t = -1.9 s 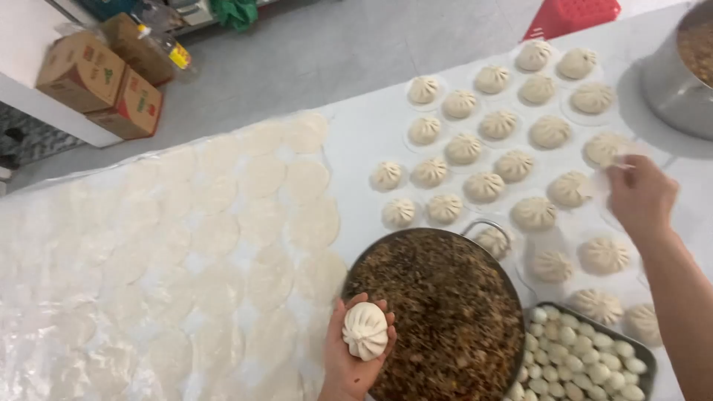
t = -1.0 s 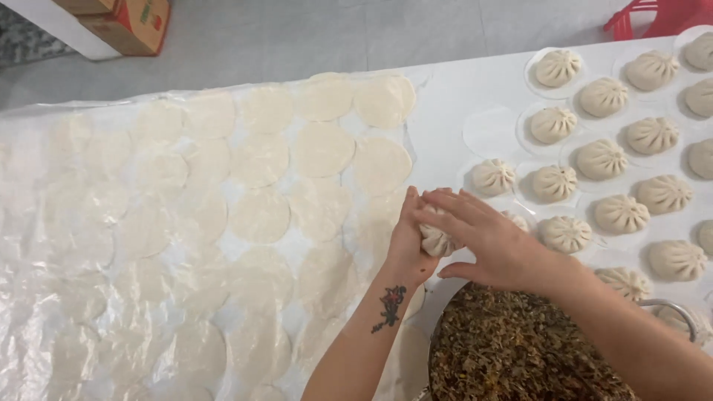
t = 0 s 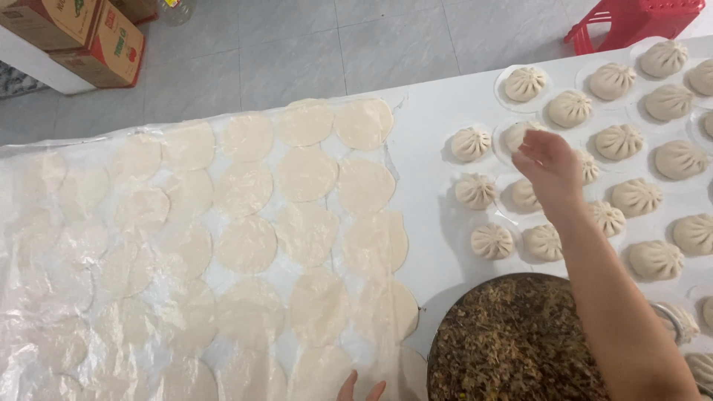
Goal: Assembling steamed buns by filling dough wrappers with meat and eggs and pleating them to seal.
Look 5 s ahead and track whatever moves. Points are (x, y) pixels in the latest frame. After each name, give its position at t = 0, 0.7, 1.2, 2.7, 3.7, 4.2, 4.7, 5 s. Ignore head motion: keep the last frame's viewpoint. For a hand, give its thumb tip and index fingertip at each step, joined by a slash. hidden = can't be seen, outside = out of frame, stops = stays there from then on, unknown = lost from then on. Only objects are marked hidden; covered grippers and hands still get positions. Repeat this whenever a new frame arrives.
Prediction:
dough wrapper shaped into a bun: hidden outside outside outside outside outside (444, 395) outside
clear plastic sheet: (200, 256) (139, 388) outside (200, 350) stops
metal spoon: hidden hidden hidden hidden (587, 311) (554, 332) (636, 369) outside
portion of meat filling: hidden hidden hidden hidden hidden hidden (577, 371) outside
right hand: (514, 156)/(527, 136) outside outside outside (608, 317)/(597, 315) (571, 318)/(553, 321) (674, 354)/(653, 353) outside

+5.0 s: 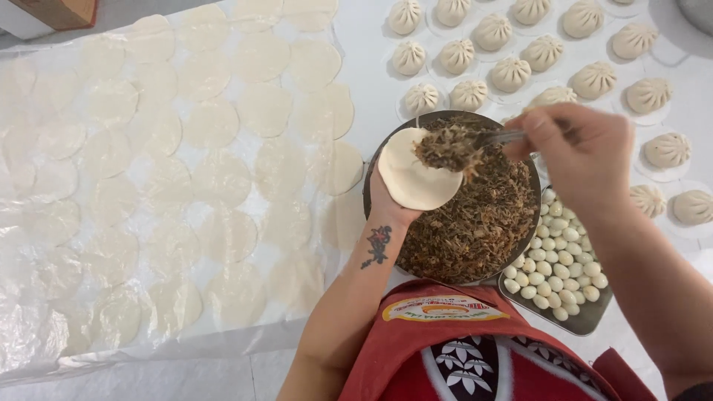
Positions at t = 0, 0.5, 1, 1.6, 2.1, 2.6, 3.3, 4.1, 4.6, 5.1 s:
dough wrapper shaped into a bun: (419, 169) (423, 175) (368, 191) (365, 162) (427, 162) (382, 174) (375, 169) (429, 178) (425, 183) (433, 185)
metal spoon: (492, 138) (472, 150) (470, 163) (501, 143) (461, 157) (491, 160) (518, 171) (486, 150) (483, 189) hidden
portion of meat filling: (448, 149) (422, 179) (367, 193) (365, 164) (426, 165) (381, 176) (373, 168) (427, 177) (424, 182) (432, 184)
left hand: (398, 141)/(426, 133) (392, 149)/(433, 144) (347, 168)/(372, 154) (344, 144)/(376, 146) (398, 132)/(442, 127) (374, 149)/(406, 141) (372, 144)/(391, 138) (418, 147)/(438, 146) (401, 151)/(429, 148) (397, 158)/(432, 150)
right hand: (531, 114)/(513, 123) (532, 170)/(515, 177) (483, 147)/(476, 155) (525, 120)/(513, 128) (485, 189)/(479, 180) (517, 147)/(506, 151) (548, 148)/(537, 160) (541, 148)/(521, 151) (498, 180)/(494, 178) (475, 199)/(469, 166)

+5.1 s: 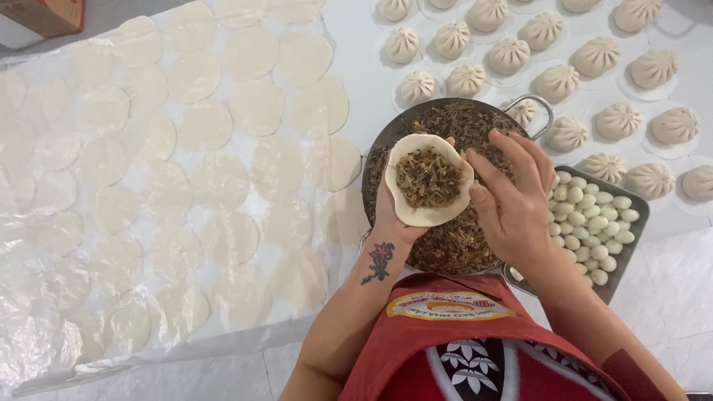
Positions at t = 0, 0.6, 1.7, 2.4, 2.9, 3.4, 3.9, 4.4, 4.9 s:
dough wrapper shaped into a bun: (429, 179) (429, 188) (434, 187) (439, 203) (432, 196) (433, 197) (435, 198) (437, 202) (438, 210)
portion of meat filling: (428, 178) (429, 184) (428, 187) (435, 205) (431, 195) (430, 195) (434, 197) (437, 199) (437, 209)
peeled quail egg: hidden (580, 193) (439, 190) (443, 207) (432, 201) (436, 202) (437, 202) (441, 207) (441, 218)
left hand: (391, 153)/(426, 144) (409, 155)/(444, 146) (403, 158)/(451, 145) (407, 167)/(454, 164) (398, 159)/(448, 159) (398, 163)/(448, 162) (395, 167)/(439, 164) (393, 174)/(439, 170) (399, 177)/(443, 180)
right hand: (470, 194)/(463, 160) (577, 193)/(583, 183) (444, 197)/(442, 189) (425, 188)/(426, 185) (479, 172)/(480, 166) (443, 193)/(447, 190) (475, 180)/(470, 170) (468, 195)/(472, 191) (461, 196)/(457, 179)

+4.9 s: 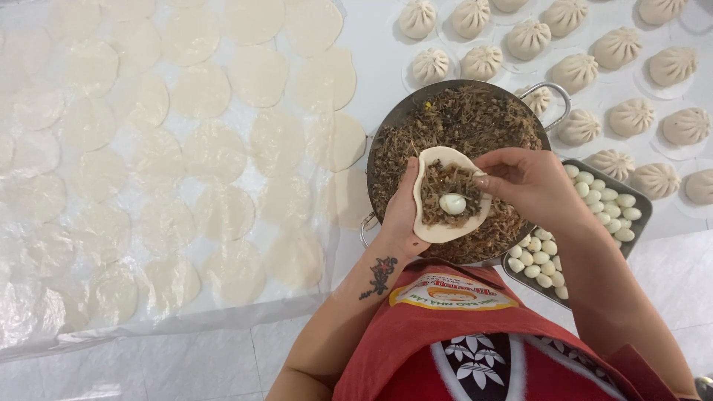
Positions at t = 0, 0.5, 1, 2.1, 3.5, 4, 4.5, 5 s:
dough wrapper shaped into a bun: (450, 195) (444, 194) (446, 195) (427, 185) (431, 185) stops
portion of meat filling: (449, 194) (443, 191) (445, 191) (428, 182) (426, 184) (430, 188) (436, 192) (433, 183)
peeled quail egg: (452, 204) (453, 204) (449, 200) (427, 187) hidden hidden hidden hidden
left hand: (411, 158)/(457, 164) (456, 200)/(432, 165) (460, 205)/(446, 161) (434, 185)/(422, 148) (436, 179)/(434, 150) (441, 188)/(439, 151) (436, 177)/(455, 155) (429, 176)/(443, 151)
right hand: (476, 181)/(473, 163) (470, 180)/(472, 171) (472, 174)/(473, 160) (458, 177)/(462, 167) (456, 185)/(455, 173) (457, 188)/(454, 169) (453, 188)/(450, 184) (453, 187)/(449, 181)

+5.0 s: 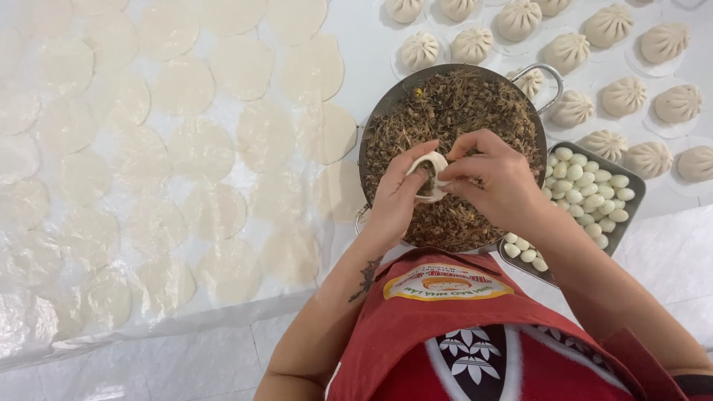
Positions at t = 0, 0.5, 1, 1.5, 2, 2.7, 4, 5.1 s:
dough wrapper shaped into a bun: (429, 178) (430, 173) (442, 176) (444, 170) (441, 167) (451, 169) (464, 185) (450, 198)
portion of meat filling: (426, 176) (427, 164) (440, 172) hidden hidden hidden hidden hidden
left hand: (422, 170)/(435, 142) (421, 170)/(426, 142) (434, 174)/(453, 146) (435, 163)/(449, 139) (440, 160)/(439, 134) (442, 147)/(464, 122) (424, 131)/(494, 148) (434, 139)/(479, 166)
right hand: (446, 180)/(442, 174) (448, 175)/(446, 164) (461, 175)/(455, 170) (454, 175)/(452, 169) (455, 170)/(458, 153) (472, 175)/(464, 176) (485, 182)/(487, 177) (464, 208)/(464, 198)

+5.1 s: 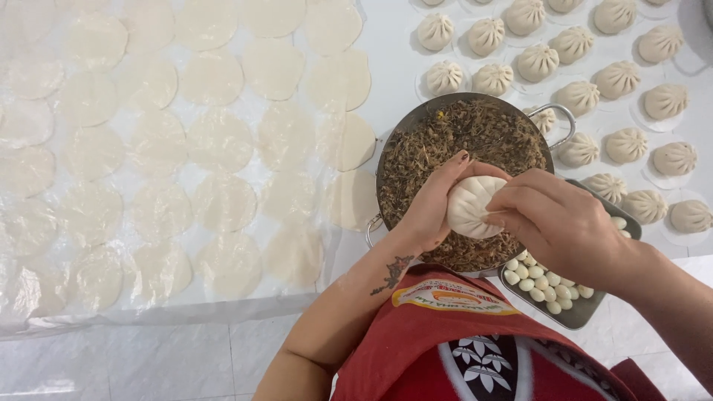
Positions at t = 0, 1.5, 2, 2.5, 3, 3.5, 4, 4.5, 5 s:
dough wrapper shaped into a bun: (477, 207) (482, 213) (525, 197) (543, 165) (549, 149) (348, 155) (294, 114) outside outside
round white paper liner: hidden hidden outside outside (617, 102) outside outside outside outside
left hand: (467, 151)/(507, 181) (475, 158)/(512, 193) (503, 166)/(529, 180) (527, 130)/(551, 137) (520, 117)/(558, 119) (321, 131)/(347, 121) (271, 105)/(287, 99) outside outside
right hand: (491, 218)/(493, 208) (496, 211)/(499, 202) (548, 187)/(556, 177) outside unknown

